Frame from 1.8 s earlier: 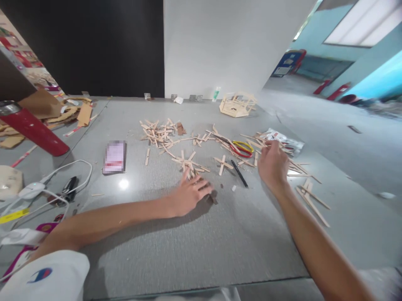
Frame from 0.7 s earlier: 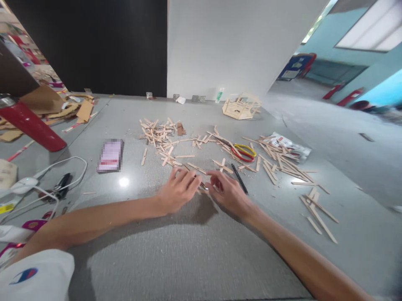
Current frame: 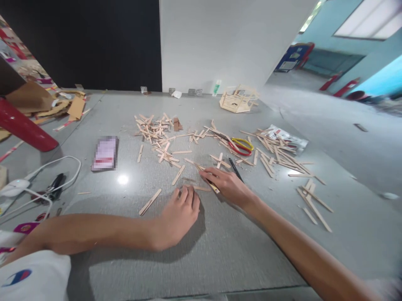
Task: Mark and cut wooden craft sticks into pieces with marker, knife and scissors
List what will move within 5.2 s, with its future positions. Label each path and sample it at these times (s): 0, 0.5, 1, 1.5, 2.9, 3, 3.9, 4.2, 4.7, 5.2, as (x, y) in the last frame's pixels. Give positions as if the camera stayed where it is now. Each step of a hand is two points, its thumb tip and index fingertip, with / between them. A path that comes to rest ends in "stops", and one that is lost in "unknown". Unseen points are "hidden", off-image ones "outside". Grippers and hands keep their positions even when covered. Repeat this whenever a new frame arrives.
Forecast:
black marker pen: (236, 169) (236, 169) (232, 168) (236, 156) (210, 175) (209, 175) (207, 175) (206, 178) (201, 176) (200, 175)
wooden craft stick: (200, 189) (200, 193) (200, 195) (199, 194) (199, 192) (199, 192) (194, 193) (191, 192) stops
left hand: (192, 207)/(194, 195) (190, 210)/(194, 197) (193, 217)/(197, 200) stops
right hand: (210, 179)/(198, 175) (220, 170)/(206, 165) (235, 167)/(232, 163) (242, 156)/(244, 152) (213, 175)/(207, 174) (212, 176)/(206, 175) (194, 186)/(206, 197) stops

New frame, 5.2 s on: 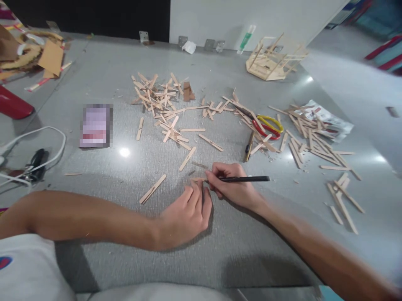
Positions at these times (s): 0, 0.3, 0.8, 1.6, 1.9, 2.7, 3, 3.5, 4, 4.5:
black marker pen: (242, 179) (243, 180) (244, 180) (245, 179) (245, 180) (264, 169) (254, 181) (247, 180) stops
left hand: (202, 205)/(206, 187) (206, 208)/(206, 190) (206, 210)/(206, 191) (208, 209)/(207, 188) (207, 208)/(207, 189) (206, 209)/(206, 189) (206, 209)/(205, 190) (206, 209)/(205, 189) (212, 211)/(205, 189) (210, 211)/(205, 189)
right hand: (203, 173)/(217, 185) (203, 173)/(216, 185) (203, 172)/(215, 186) (204, 172)/(217, 187) (204, 173)/(217, 187) (217, 160)/(230, 175) (209, 172)/(222, 182) (206, 174)/(220, 188) stops

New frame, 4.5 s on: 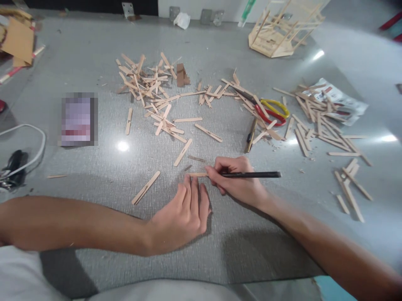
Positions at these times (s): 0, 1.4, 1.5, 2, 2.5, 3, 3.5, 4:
left hand: (209, 208)/(202, 185) (203, 204)/(204, 184) (203, 204)/(204, 184) (201, 202)/(204, 184) stops

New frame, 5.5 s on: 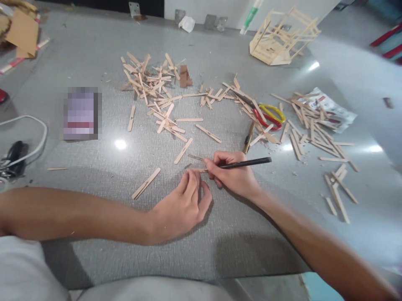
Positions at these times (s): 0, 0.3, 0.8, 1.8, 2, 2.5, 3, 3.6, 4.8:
black marker pen: (243, 163) (243, 164) (244, 164) (241, 167) (242, 167) (241, 166) (242, 165) (241, 166) (253, 156)
left hand: (197, 200)/(202, 181) (198, 200)/(202, 182) (198, 200)/(203, 182) (198, 200)/(203, 182) (199, 201)/(203, 182) (198, 200)/(203, 182) (198, 200)/(203, 181) (198, 200)/(203, 182) (195, 191)/(200, 184)
right hand: (201, 160)/(218, 175) (202, 161)/(219, 177) (206, 160)/(218, 177) (200, 161)/(217, 177) (203, 161)/(219, 178) (200, 161)/(215, 176) (200, 161)/(216, 176) (199, 162)/(217, 178) (213, 150)/(227, 165)

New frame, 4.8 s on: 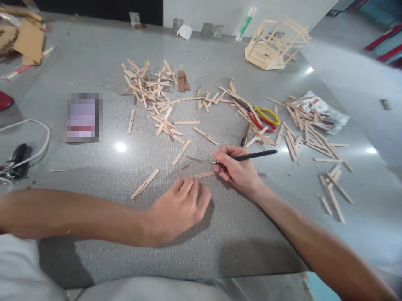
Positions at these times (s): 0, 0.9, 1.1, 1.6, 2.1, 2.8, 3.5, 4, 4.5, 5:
black marker pen: (247, 156) (244, 169) (234, 167) (233, 163) (233, 164) (259, 163) (237, 174) (234, 171) stops
wooden craft stick: (203, 176) (197, 166) (195, 167) (194, 166) (191, 167) (202, 171) (197, 171) stops
left hand: (193, 192)/(198, 185) (201, 194)/(196, 177) (202, 196)/(196, 177) (202, 197)/(197, 177) (203, 198)/(198, 176) (202, 199)/(197, 177) (203, 201)/(197, 176) stops
right hand: (209, 151)/(224, 166) (203, 160)/(211, 168) (197, 161)/(210, 173) (194, 161)/(208, 174) (195, 160)/(210, 174) (214, 150)/(229, 166) (197, 168)/(212, 180) stops

